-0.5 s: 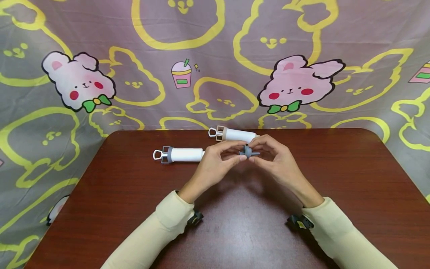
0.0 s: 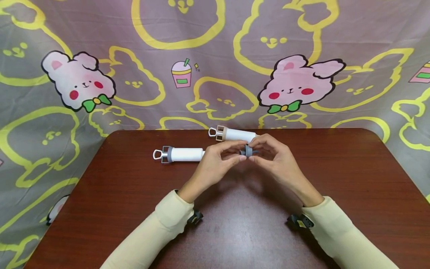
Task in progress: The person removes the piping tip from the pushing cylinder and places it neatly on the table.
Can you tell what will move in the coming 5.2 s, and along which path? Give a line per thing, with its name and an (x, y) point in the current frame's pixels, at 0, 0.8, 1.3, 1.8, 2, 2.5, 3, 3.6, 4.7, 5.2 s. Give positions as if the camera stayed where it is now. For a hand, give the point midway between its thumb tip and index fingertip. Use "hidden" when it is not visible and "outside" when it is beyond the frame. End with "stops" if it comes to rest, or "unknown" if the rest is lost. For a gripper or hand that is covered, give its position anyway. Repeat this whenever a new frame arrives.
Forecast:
gray piping tip: (245, 152) (244, 152) (239, 148) (237, 146) (237, 148) (241, 153) (245, 154) stops
gray screw ring: (249, 151) (252, 151) (254, 150) (258, 149) (259, 149) (261, 151) (262, 151) (263, 154) stops
left hand: (246, 150) (242, 151) (235, 148) (231, 147) (233, 149) (237, 154) (241, 155) stops
right hand: (249, 152) (253, 151) (256, 151) (259, 149) (260, 149) (263, 149) (264, 149) (264, 152) stops

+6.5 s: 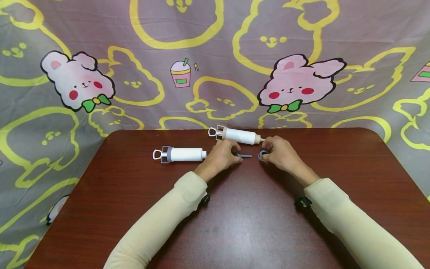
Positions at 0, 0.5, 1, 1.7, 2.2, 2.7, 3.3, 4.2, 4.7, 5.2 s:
beige piping tip: (263, 140) (263, 140) (263, 140) (263, 140) hidden hidden hidden hidden (270, 140) (273, 143)
left hand: (241, 156) (240, 151) (239, 147) (236, 137) (234, 133) (233, 133) (233, 136) (234, 135) (235, 137) (233, 143)
right hand: (263, 153) (262, 149) (262, 145) (260, 138) (258, 136) (256, 137) (253, 138) (255, 137) (258, 137) (258, 142)

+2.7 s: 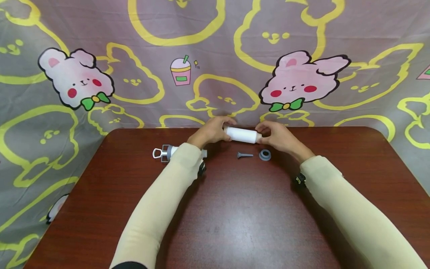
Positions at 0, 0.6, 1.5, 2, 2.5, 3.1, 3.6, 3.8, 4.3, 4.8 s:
white piping cylinder with beige collar: (239, 134) (239, 135) (239, 135) (242, 136) (239, 142) (235, 149) (233, 150) stops
beige screw ring: (259, 137) (259, 138) (259, 137) (264, 138) (265, 143) (261, 149) stops
beige piping tip: hidden hidden hidden (272, 139) (275, 143) (273, 148) stops
left hand: (234, 132) (234, 134) (234, 134) (236, 136) (233, 142) (232, 152) (229, 151) stops
right hand: (257, 136) (254, 137) (256, 136) (260, 136) (260, 141) (258, 149) stops

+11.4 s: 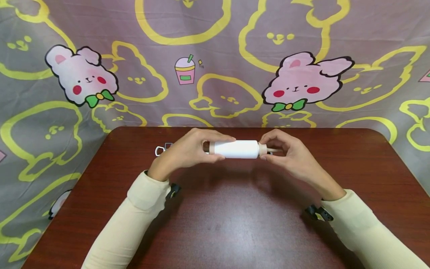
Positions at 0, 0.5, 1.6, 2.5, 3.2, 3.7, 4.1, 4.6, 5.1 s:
white piping cylinder with beige collar: (233, 149) (231, 149) (190, 171) (181, 174) stops
left hand: (228, 151) (226, 151) (187, 172) (178, 175) (178, 174) (179, 173) (189, 172) (217, 165) (237, 158)

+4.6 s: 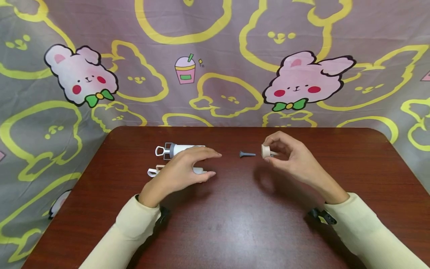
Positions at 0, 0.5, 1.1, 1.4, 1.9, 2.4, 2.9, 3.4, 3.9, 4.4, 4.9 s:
beige screw ring: (265, 151) (266, 152) (265, 153) (263, 152) (262, 152) (261, 153) (260, 152) (259, 152) (256, 150) (255, 153) (257, 155)
beige piping tip: (274, 154) (275, 155) (274, 156) (272, 156) (270, 156) (270, 156) (268, 156) (267, 156) (265, 155) (263, 156) (262, 157)
left hand: (217, 165) (238, 158) (254, 157) (257, 155) (260, 154) (259, 154) (258, 153) (258, 152) (256, 151) (255, 152) (255, 155)

